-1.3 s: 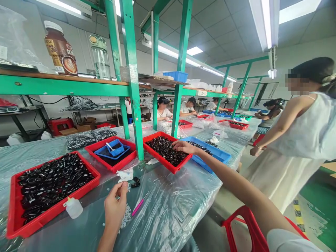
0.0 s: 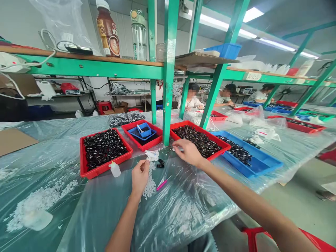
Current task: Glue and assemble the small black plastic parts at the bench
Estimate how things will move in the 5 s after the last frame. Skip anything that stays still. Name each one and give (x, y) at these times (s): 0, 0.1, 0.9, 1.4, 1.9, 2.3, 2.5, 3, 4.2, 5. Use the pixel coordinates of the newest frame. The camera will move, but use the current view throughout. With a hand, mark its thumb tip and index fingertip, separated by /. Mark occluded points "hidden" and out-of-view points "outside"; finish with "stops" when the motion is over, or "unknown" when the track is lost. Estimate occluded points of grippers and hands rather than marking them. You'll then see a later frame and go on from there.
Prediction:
left hand: (148, 161)/(149, 163) (148, 161)/(149, 162) (154, 162)/(153, 157) (155, 162)/(155, 158) (156, 164)/(156, 161) (159, 167)/(154, 162) (157, 166)/(154, 163) (154, 165)/(152, 165) (152, 172)/(151, 173) (152, 163)/(148, 160)
right hand: (174, 147)/(173, 145) (166, 159)/(165, 156) unknown

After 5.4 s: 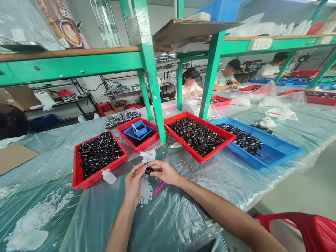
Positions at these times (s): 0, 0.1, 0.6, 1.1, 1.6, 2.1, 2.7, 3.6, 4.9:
small black plastic part: (149, 169) (150, 169) (150, 169) (151, 169) (151, 169) (153, 163) (152, 163) (150, 165) (153, 161)
left hand: (146, 166)/(144, 164) (146, 166)/(144, 164) (145, 167)/(143, 164) (146, 167)/(143, 164) (147, 167)/(146, 165) (149, 174)/(150, 173) (150, 174)/(153, 174) (146, 167)/(146, 168) (143, 167)/(142, 161)
right hand: (149, 174)/(147, 166) (149, 174)/(146, 165) (150, 173)/(146, 165) (151, 173)/(147, 164) (152, 172)/(146, 163) (153, 165)/(151, 160) (153, 166)/(151, 161) (152, 168)/(150, 163) (153, 164)/(153, 160)

